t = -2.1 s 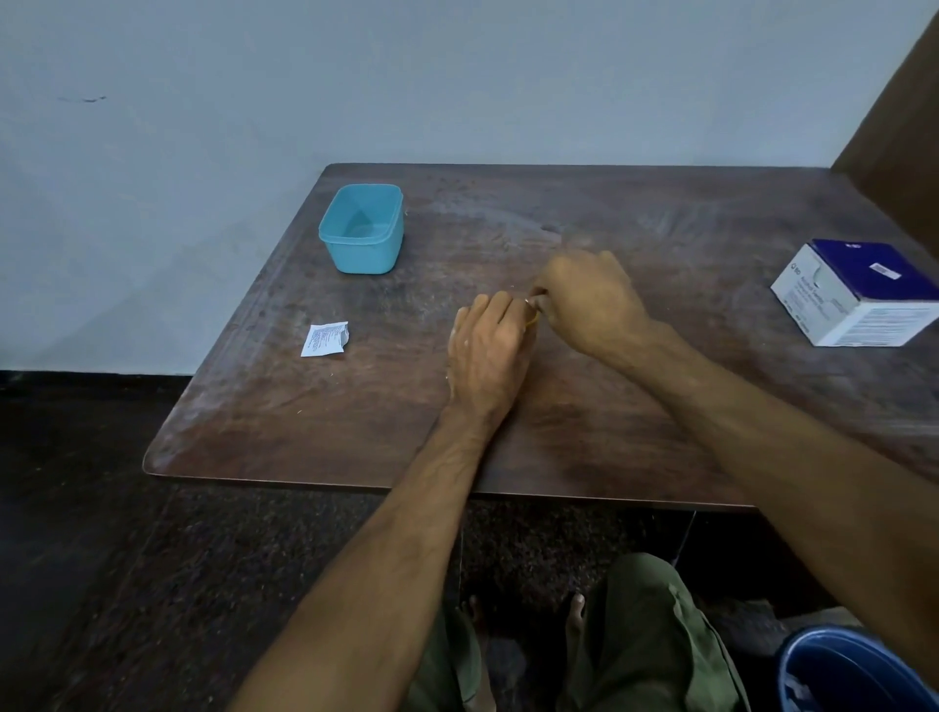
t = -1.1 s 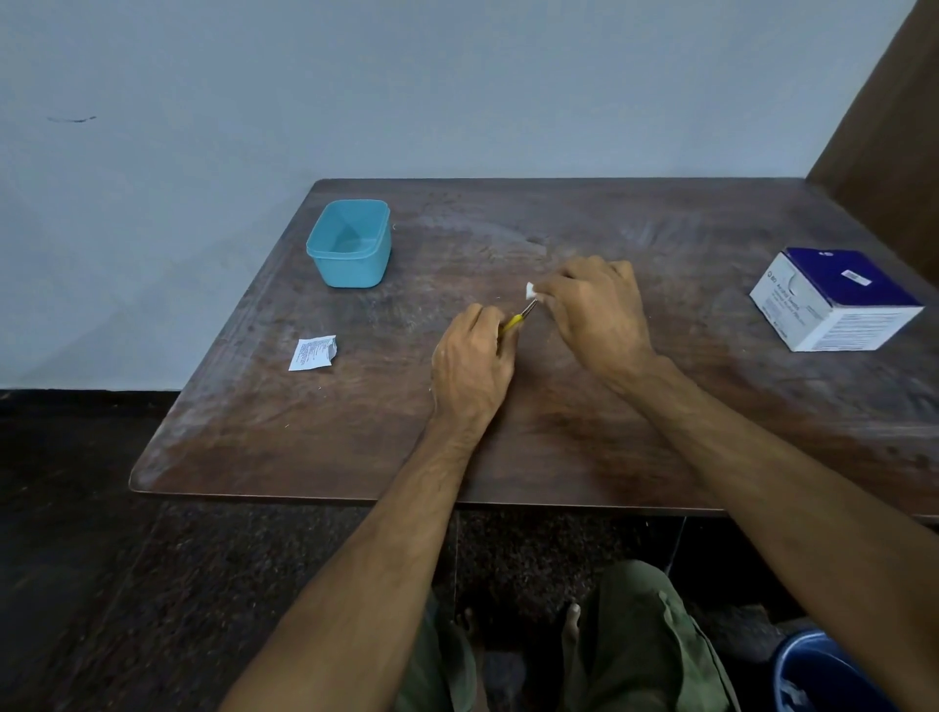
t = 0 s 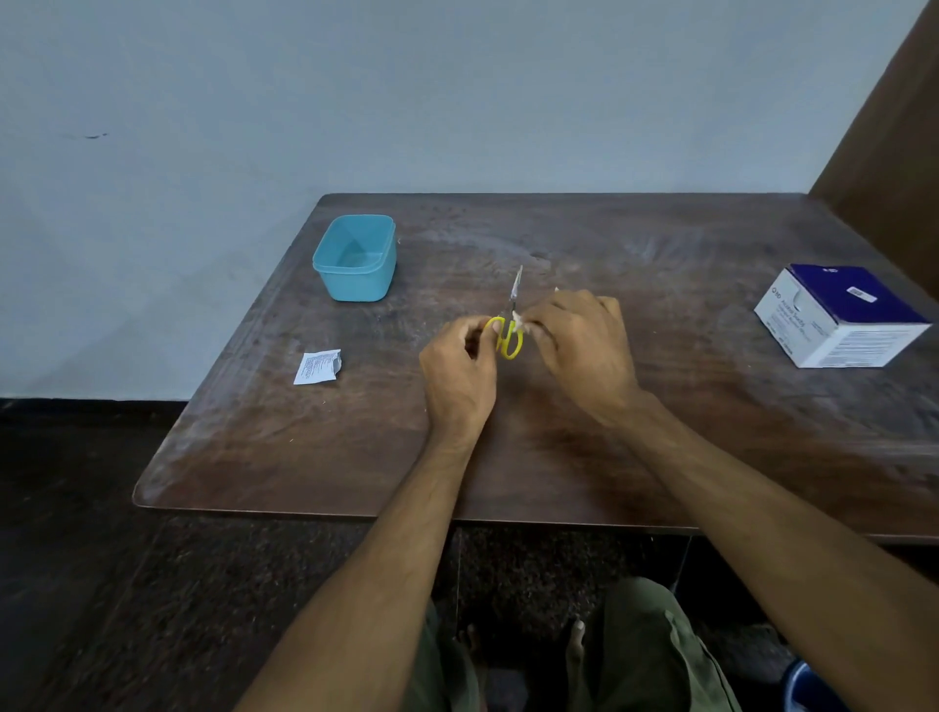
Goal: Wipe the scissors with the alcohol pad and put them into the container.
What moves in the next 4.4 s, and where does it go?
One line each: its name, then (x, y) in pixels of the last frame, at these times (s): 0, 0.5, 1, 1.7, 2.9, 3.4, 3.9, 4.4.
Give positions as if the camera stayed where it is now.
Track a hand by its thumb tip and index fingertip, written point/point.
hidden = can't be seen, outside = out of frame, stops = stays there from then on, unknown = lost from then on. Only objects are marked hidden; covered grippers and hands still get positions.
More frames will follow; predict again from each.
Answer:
yellow-handled scissors: (511, 316) (505, 323) (502, 319) (500, 321) (491, 313) (489, 307) (486, 301) (495, 302)
white alcohol pad: (519, 320) (507, 332) (496, 345) (504, 345) (505, 343) (513, 325) (480, 321) (487, 323)
left hand: (493, 320)/(493, 323) (490, 323)/(492, 330) (486, 323)/(488, 328) (483, 323)/(487, 328) (470, 322)/(475, 324) (476, 327)/(484, 325) (479, 330)/(484, 326) (486, 336)/(492, 327)
right hand: (529, 324)/(527, 327) (526, 349)/(520, 342) (516, 356)/(512, 356) (522, 350)/(517, 351) (511, 343)/(505, 343) (521, 326)/(513, 325) (492, 320)/(492, 326) (499, 329)/(501, 333)

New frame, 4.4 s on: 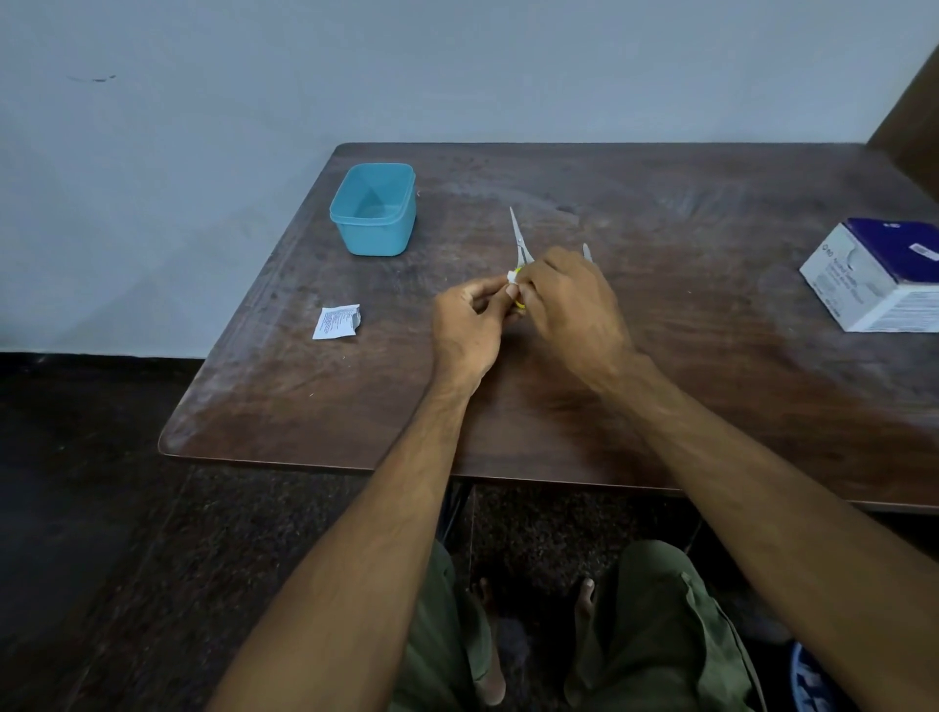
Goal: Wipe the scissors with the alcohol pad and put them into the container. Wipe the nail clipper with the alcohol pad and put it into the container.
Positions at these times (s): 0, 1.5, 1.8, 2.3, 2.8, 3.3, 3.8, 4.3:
yellow-handled scissors: (521, 255) (372, 204) hidden hidden hidden hidden hidden hidden
white alcohol pad: (512, 277) (437, 214) (445, 217) (524, 232) (633, 253) (632, 266) (547, 292) (558, 282)
metal nail clipper: (577, 267) (577, 267) (577, 267) (579, 268) (581, 270) (576, 268) (558, 281) (557, 297)
left hand: (510, 293)/(516, 283) (345, 181)/(337, 171) (358, 191)/(344, 179) (473, 232)/(473, 231) (598, 273)/(556, 278) (567, 275)/(570, 283) (546, 304)/(556, 300) (551, 302)/(557, 297)
right hand: (525, 284)/(527, 289) (447, 211)/(440, 213) (453, 213)/(447, 218) (528, 234)/(524, 238) (632, 246)/(631, 257) (637, 264)/(631, 268) (561, 293)/(558, 293) (577, 283)/(571, 282)

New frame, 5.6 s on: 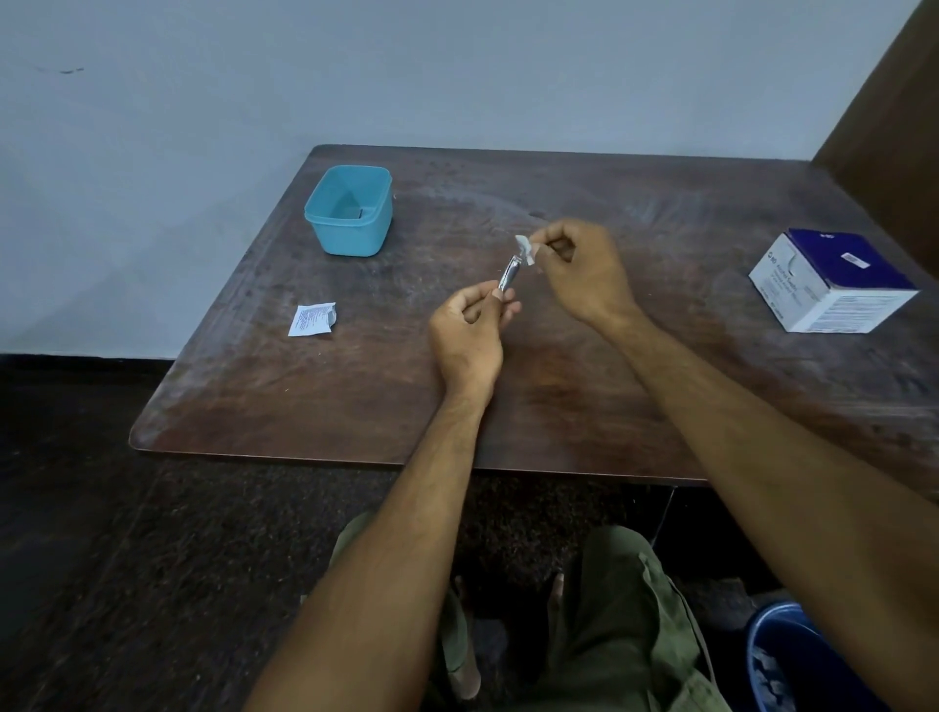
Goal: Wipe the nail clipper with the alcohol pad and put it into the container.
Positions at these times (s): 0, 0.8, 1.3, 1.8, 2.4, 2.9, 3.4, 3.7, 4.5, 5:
white alcohol pad: (525, 250) (502, 278) (500, 281) (520, 264) (495, 287) (509, 268) (495, 279) (507, 269) (500, 276) (497, 279)
metal nail clipper: (509, 275) (507, 275) (510, 271) (514, 282) (498, 299) (504, 286) (498, 294) stops
left hand: (497, 296)/(499, 287) (504, 296)/(512, 294) (503, 296)/(512, 297) (508, 301)/(508, 297) (499, 302)/(501, 299) (492, 300)/(495, 296) (491, 300)/(494, 295) (495, 300)/(498, 293) (505, 299)/(492, 291) (499, 299)/(476, 300)
right hand: (531, 249)/(526, 253) (520, 281)/(515, 282) (519, 282)/(509, 285) (536, 263)/(527, 265) (508, 286)/(509, 280) (524, 289)/(535, 282) (512, 291)/(520, 294) (515, 267)/(525, 280) (517, 286)/(524, 289) (523, 297)/(518, 289)

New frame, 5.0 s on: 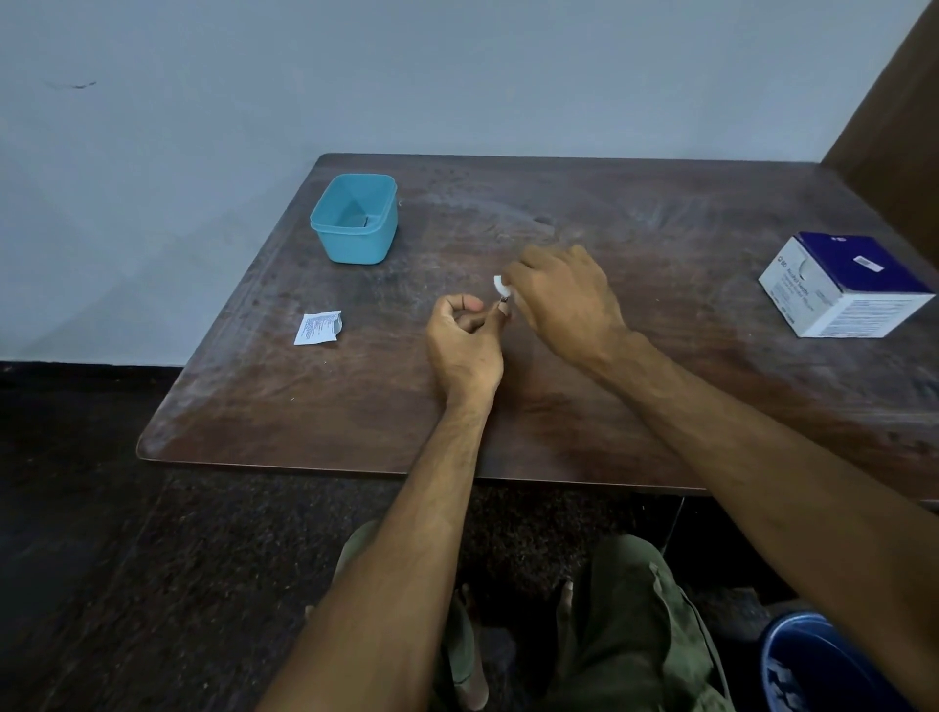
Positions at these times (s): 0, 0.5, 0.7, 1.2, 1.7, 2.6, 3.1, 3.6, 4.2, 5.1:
white alcohol pad: (502, 286) (485, 301) (505, 286) (508, 275) (514, 268) (514, 272) (524, 279) (526, 271) (509, 301) (497, 305)
left hand: (504, 306)/(481, 307) (498, 317)/(487, 316) (502, 311)/(489, 317) (497, 305)/(483, 316) (499, 305)/(484, 312) (507, 307)/(491, 306) (505, 313)/(499, 314) (508, 307)/(494, 294) (502, 313)/(508, 307) (503, 318)/(510, 311)
right hand: (528, 304)/(523, 296) (510, 293)/(498, 289) (528, 276)/(515, 271) (522, 267)/(519, 269) (524, 266)/(517, 271) (529, 271)/(531, 271) (540, 274)/(537, 270) (536, 266)/(530, 273) (521, 298)/(513, 299) (513, 309)/(507, 314)

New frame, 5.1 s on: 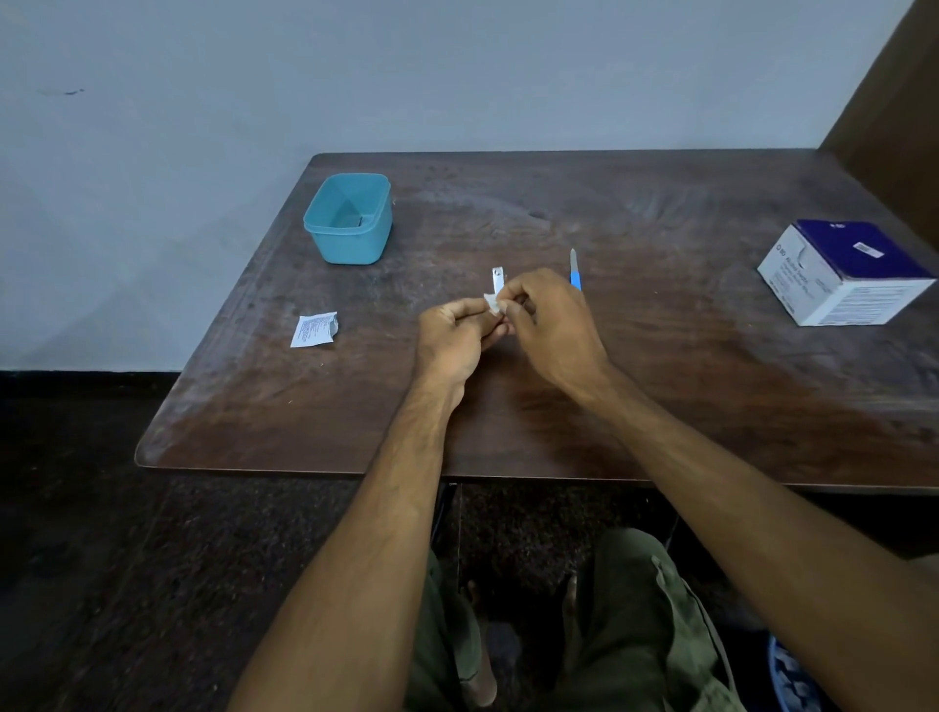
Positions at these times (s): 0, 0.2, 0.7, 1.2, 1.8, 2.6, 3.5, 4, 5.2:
white alcohol pad: (493, 302) (498, 290) (497, 282) (514, 272) (517, 275) (507, 295) (519, 317) (510, 312) (512, 322)
right hand: (510, 306)/(503, 311) (513, 291)/(508, 299) (505, 284)/(512, 291) (531, 272)/(527, 271) (531, 271)/(525, 276) (518, 300)/(513, 300) (518, 320)/(519, 321) (509, 307)/(508, 310) (511, 308)/(504, 315)

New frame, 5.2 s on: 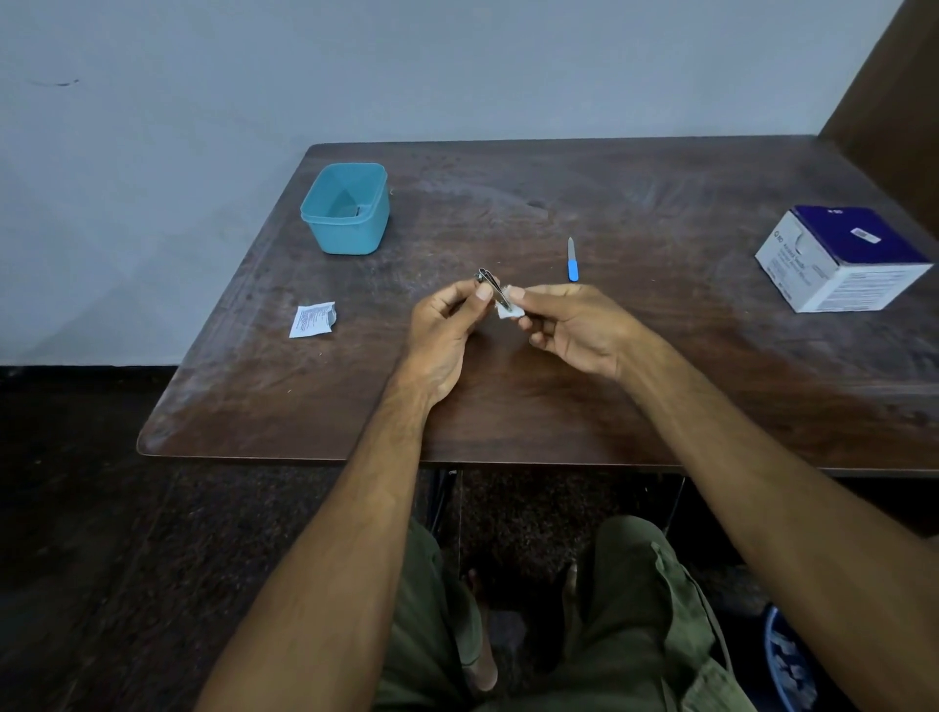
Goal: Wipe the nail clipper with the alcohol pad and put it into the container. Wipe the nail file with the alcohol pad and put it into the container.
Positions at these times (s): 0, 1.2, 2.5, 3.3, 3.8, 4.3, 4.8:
white alcohol pad: (509, 310) (510, 281) (487, 265) (403, 190) (425, 214) (491, 220) (611, 251)
metal nail clipper: (493, 288) (496, 288) (415, 259) (342, 195) (355, 215) stops
left hand: (490, 294)/(496, 289) (495, 295)/(501, 294) (413, 244)/(416, 259) (337, 192)/(309, 174) (342, 207)/(318, 181) (449, 209)/(440, 222) (585, 260)/(555, 268)
right hand: (508, 296)/(501, 303) (509, 276)/(504, 282) (485, 257)/(485, 274) (402, 184)/(406, 192) (423, 208)/(425, 216) (490, 211)/(488, 229) (610, 239)/(603, 257)

